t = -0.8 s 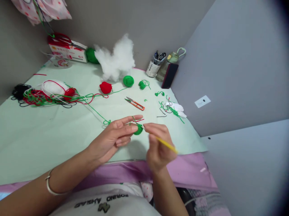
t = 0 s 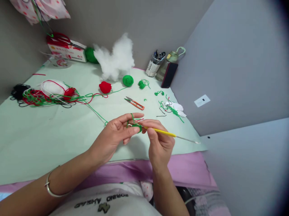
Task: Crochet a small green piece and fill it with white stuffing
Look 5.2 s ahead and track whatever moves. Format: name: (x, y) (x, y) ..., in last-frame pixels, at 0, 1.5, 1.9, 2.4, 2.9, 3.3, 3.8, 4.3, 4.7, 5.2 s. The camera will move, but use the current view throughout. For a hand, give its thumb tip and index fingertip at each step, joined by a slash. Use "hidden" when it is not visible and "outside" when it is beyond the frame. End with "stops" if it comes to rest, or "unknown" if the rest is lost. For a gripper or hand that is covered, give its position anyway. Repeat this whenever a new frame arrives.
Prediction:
yellow-handled crochet hook: (163, 132) (154, 152) (167, 130) (168, 131) (172, 128) (168, 127) (165, 144) (165, 133) (174, 133) (170, 125)
right hand: (151, 127)/(144, 125) (142, 135)/(138, 128) (155, 125)/(147, 125) (156, 126)/(150, 125) (163, 124)/(156, 125) (159, 125)/(152, 126) (148, 137)/(142, 130) (152, 128)/(146, 126) (159, 127)/(152, 125) (164, 123)/(156, 124)

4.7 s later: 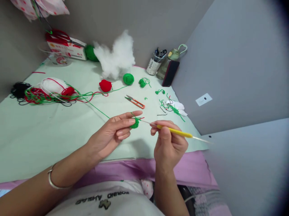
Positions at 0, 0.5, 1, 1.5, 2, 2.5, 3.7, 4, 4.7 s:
yellow-handled crochet hook: (175, 131) (171, 123) (173, 134) (163, 149) (168, 130) (171, 127) (154, 151) (174, 129) (163, 130)
small green crochet piece: (135, 123) (139, 128) (134, 126) (137, 126) (138, 127) (138, 127) (136, 125) (136, 124) (139, 129)
left hand: (138, 121)/(143, 114) (139, 125)/(144, 117) (138, 125)/(141, 116) (142, 128)/(141, 115) (144, 127)/(146, 116) (140, 125)/(143, 115) (141, 126)/(141, 111) (139, 122)/(142, 112) (141, 126)/(144, 114)
right hand: (159, 126)/(153, 123) (164, 121)/(156, 123) (159, 130)/(149, 126) (147, 136)/(142, 129) (156, 125)/(148, 124) (158, 124)/(150, 124) (143, 134)/(137, 127) (161, 125)/(153, 124) (151, 124)/(145, 123)

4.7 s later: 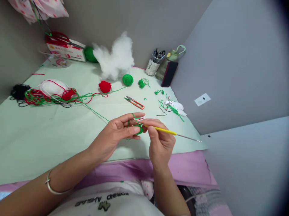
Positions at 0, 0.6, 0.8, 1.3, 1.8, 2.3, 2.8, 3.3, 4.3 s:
yellow-handled crochet hook: (163, 130) (151, 149) (176, 134) (169, 135) (170, 124) (165, 140) (149, 150) (169, 124) (151, 147)
small green crochet piece: (140, 129) (134, 127) (136, 125) (136, 124) (137, 128) (138, 127) (136, 130) (139, 127) (136, 128)
right hand: (151, 125)/(145, 124) (141, 134)/(136, 128) (157, 128)/(150, 125) (156, 128)/(149, 124) (161, 123)/(152, 125) (151, 131)/(144, 126) (143, 132)/(138, 126) (158, 123)/(149, 123) (142, 132)/(139, 125)

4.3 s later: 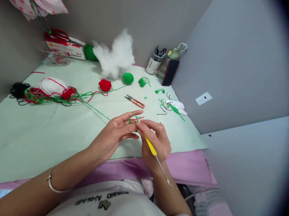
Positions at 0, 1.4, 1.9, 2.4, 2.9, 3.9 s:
yellow-handled crochet hook: (151, 146) (171, 128) (173, 131) (163, 138) (168, 123) (170, 124)
left hand: (141, 123)/(144, 112) (138, 128)/(142, 116) (137, 124)/(141, 114) (138, 122)/(143, 116) (138, 127)/(143, 118) (140, 127)/(142, 113)
right hand: (142, 131)/(138, 124) (159, 125)/(149, 125) (159, 126)/(150, 124) (149, 129)/(144, 124) (161, 121)/(151, 123) (161, 122)/(153, 123)

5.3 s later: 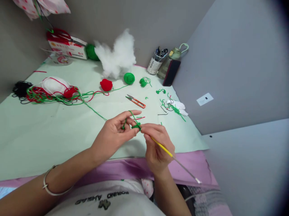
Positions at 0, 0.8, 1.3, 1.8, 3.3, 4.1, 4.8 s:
yellow-handled crochet hook: (163, 148) (173, 136) (169, 127) (173, 138) (168, 126) (155, 149) (175, 129)
left hand: (141, 129)/(142, 114) (137, 124)/(143, 115) (140, 128)/(143, 115) (136, 127)/(139, 114) (139, 125)/(143, 115) (141, 125)/(144, 114) (138, 121)/(141, 112)
right hand: (145, 135)/(139, 131) (162, 130)/(155, 128) (161, 124)/(151, 125) (158, 133)/(149, 128) (159, 123)/(150, 123) (145, 132)/(140, 127) (162, 125)/(154, 123)

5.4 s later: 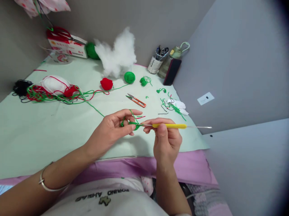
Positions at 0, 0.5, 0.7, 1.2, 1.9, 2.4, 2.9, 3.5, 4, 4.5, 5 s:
yellow-handled crochet hook: (171, 126) (169, 138) (159, 147) (167, 130) (162, 129) (169, 130) (170, 128) (169, 130) (164, 124) (166, 132) (160, 139)
left hand: (139, 125)/(142, 114) (137, 126)/(141, 114) (138, 127)/(142, 115) (140, 126)/(145, 112) (139, 126)/(143, 113) (136, 126)/(139, 115) (136, 122)/(141, 113) (134, 121)/(139, 114) (136, 125)/(140, 115) (133, 124)/(135, 115) (135, 126)/(135, 112)
right hand: (161, 124)/(150, 124) (154, 132)/(146, 127) (142, 134)/(135, 129) (157, 125)/(148, 124) (151, 124)/(145, 123) (156, 127)/(148, 124) (161, 125)/(151, 124) (157, 125)/(149, 124) (157, 122)/(148, 123) (155, 129)/(144, 125) (142, 131)/(136, 125)

